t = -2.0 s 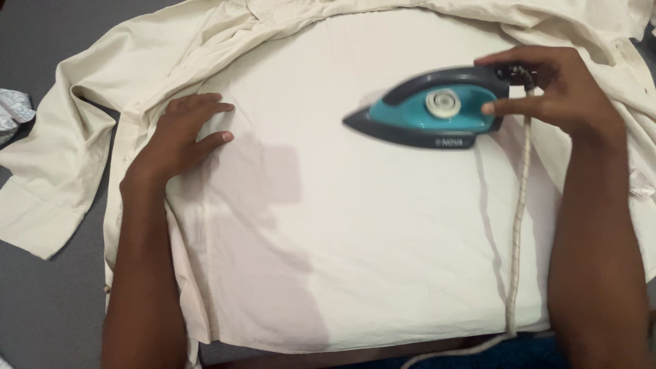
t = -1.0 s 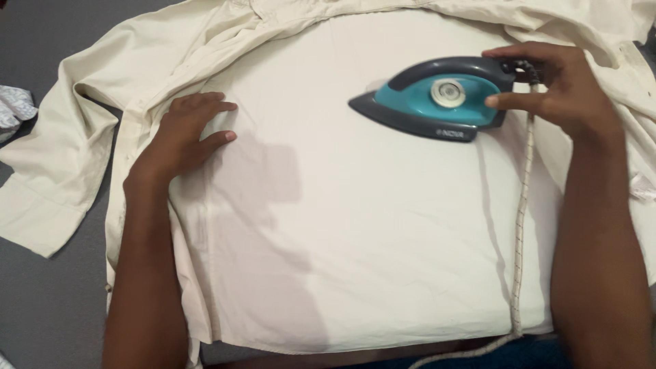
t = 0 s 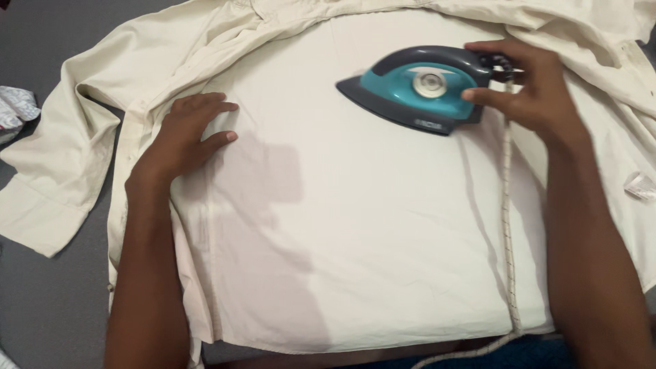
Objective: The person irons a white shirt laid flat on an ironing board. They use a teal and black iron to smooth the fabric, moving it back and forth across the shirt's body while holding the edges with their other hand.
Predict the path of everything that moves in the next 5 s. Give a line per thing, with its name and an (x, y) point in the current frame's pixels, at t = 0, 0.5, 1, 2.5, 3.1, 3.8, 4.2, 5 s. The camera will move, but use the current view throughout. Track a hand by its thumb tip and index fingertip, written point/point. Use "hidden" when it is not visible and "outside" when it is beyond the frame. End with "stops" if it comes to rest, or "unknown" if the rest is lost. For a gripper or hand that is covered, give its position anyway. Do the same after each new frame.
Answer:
teal and black iron: (420, 89) (423, 150) (419, 89) (506, 103) (456, 152) (514, 115) (418, 144) (343, 168)
left hand: (232, 138)/(234, 108) (231, 139)/(234, 110) (232, 140)/(233, 110) (230, 139)/(232, 109) (230, 139)/(233, 110) (229, 137)/(232, 109) (231, 138)/(233, 108) (327, 155)/(310, 155)
right hand: (464, 100)/(470, 50) (487, 149)/(467, 101) (460, 104)/(465, 53) (511, 87)/(514, 65) (456, 155)/(447, 132) (514, 100)/(519, 74) (431, 146)/(428, 102) (409, 160)/(400, 139)

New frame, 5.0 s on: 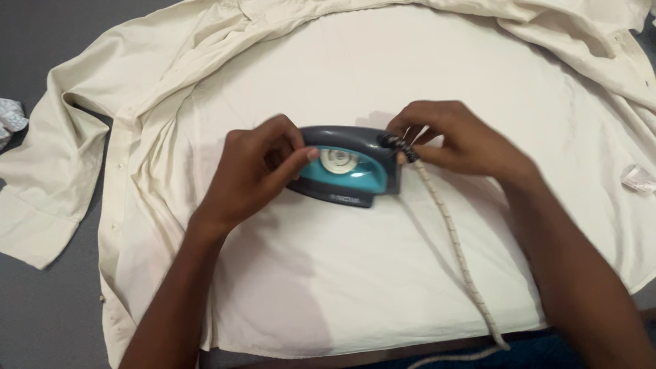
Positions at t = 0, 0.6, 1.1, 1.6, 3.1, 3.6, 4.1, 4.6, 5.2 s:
teal and black iron: (333, 166) (305, 137) (227, 105) (227, 106) (236, 106) (249, 119) (296, 131) (241, 120) (312, 162)
left hand: (315, 154)/(298, 155) (293, 151)/(286, 96) (184, 113)/(183, 74) (213, 127)/(193, 72) (220, 121)/(201, 68) (218, 133)/(208, 78) (260, 143)/(255, 89) (213, 143)/(196, 83) (273, 180)/(277, 121)
right hand: (400, 155)/(390, 135) (385, 165)/(366, 141) (432, 119)/(439, 74) (426, 117)/(437, 76) (452, 90)/(462, 62) stops

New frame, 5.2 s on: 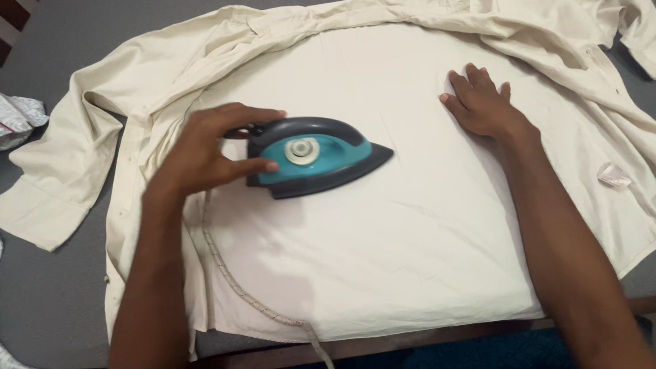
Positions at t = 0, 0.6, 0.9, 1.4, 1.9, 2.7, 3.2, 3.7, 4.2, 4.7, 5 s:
teal and black iron: (313, 156) (286, 133) (252, 130) (309, 140) (282, 128) (315, 140) (266, 96) (284, 94) (322, 101) (274, 79) (283, 84)
left hand: (276, 171)/(281, 116) (257, 151)/(249, 99) (218, 144)/(213, 94) (274, 161)/(273, 94) (251, 148)/(243, 88) (281, 158)/(285, 104) (256, 121)/(233, 70) (273, 117)/(261, 54) (295, 120)/(303, 64) (267, 98)/(246, 45) (271, 103)/(257, 51)
right hand: (445, 97)/(454, 74) (444, 98)/(452, 75) (444, 99)/(453, 75) (445, 98)/(454, 73) (445, 99)/(454, 74) (446, 98)/(455, 74) (446, 97)/(454, 73) (443, 98)/(451, 75) (446, 100)/(455, 76) (478, 102)/(489, 75) (474, 90)/(489, 69)

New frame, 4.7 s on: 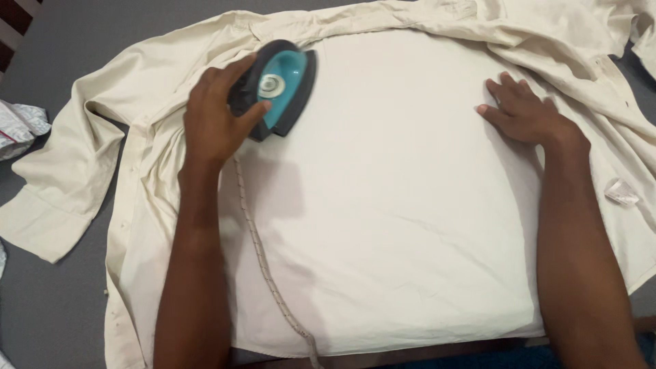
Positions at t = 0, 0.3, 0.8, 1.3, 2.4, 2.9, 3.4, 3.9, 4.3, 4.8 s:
teal and black iron: (278, 88) (287, 93) (337, 111) (310, 95) (310, 103) (353, 138) (278, 93) (346, 137) (350, 162) (331, 109)
left hand: (270, 107)/(250, 55) (275, 112)/(261, 60) (324, 129)/(320, 76) (298, 116)/(288, 63) (297, 123)/(283, 73) (323, 158)/(323, 100) (268, 111)/(245, 65) (315, 158)/(320, 107) (305, 172)/(325, 111) (329, 140)/(304, 82)
right hand: (481, 112)/(491, 84) (477, 99)/(492, 78) (440, 113)/(436, 93) (442, 116)/(440, 96) (461, 109)/(466, 93) (460, 110)/(466, 94) (458, 109)/(465, 92) (461, 109)/(467, 92) (490, 100)/(499, 83) (467, 104)/(479, 88)

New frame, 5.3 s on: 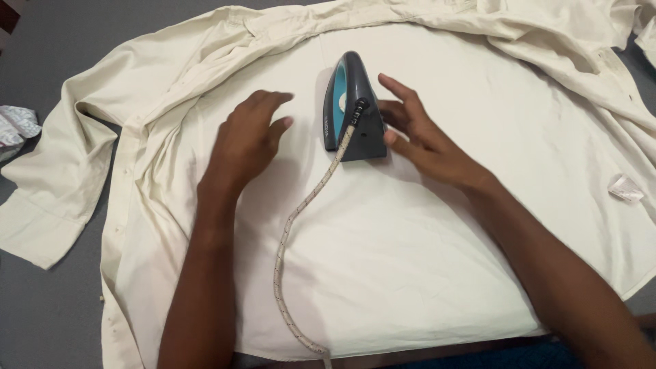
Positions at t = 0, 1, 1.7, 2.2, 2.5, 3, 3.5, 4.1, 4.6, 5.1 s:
teal and black iron: (352, 108) (480, 65) (467, 50) (458, 55) (403, 91) (464, 66) (396, 90) (417, 106) (406, 103) (448, 121)
left hand: (290, 124)/(288, 99) (283, 153)/(257, 110) (282, 155)/(258, 112) (283, 154)/(260, 111) (282, 155)/(260, 113) (282, 156)/(259, 113) (282, 156)/(259, 114) (265, 150)/(250, 114) stops
right hand: (383, 133)/(382, 79) (502, 71)/(524, 44) (481, 72)/(511, 41) (471, 80)/(502, 42) (438, 115)/(451, 64) (491, 87)/(513, 53) (426, 114)/(441, 62) (465, 126)/(469, 75) (451, 123)/(453, 74) (509, 133)/(497, 81)

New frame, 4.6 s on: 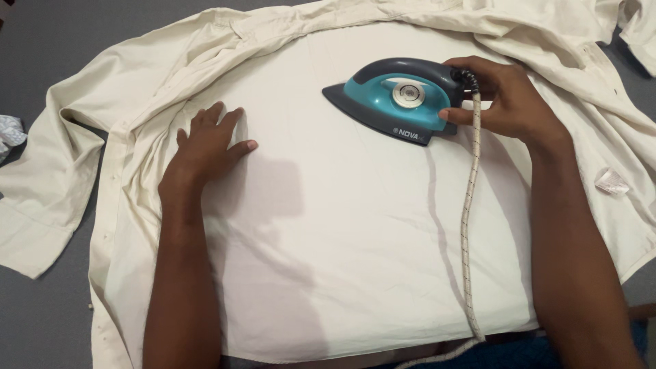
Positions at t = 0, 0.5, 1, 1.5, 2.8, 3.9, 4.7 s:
teal and black iron: (398, 100) (439, 119) (391, 114) (426, 99) (400, 104) (410, 120) (342, 108)
left hand: (253, 149)/(238, 111) (254, 149)/(239, 113) (253, 149)/(238, 113) (254, 150)/(239, 113) (252, 148)/(240, 112) (240, 137)/(236, 108) (236, 135)/(200, 78)
right hand: (442, 120)/(443, 72) (499, 130)/(487, 79) (439, 130)/(434, 79) (473, 118)/(478, 68) (445, 124)/(448, 72) (461, 141)/(461, 87) (373, 136)/(383, 79)

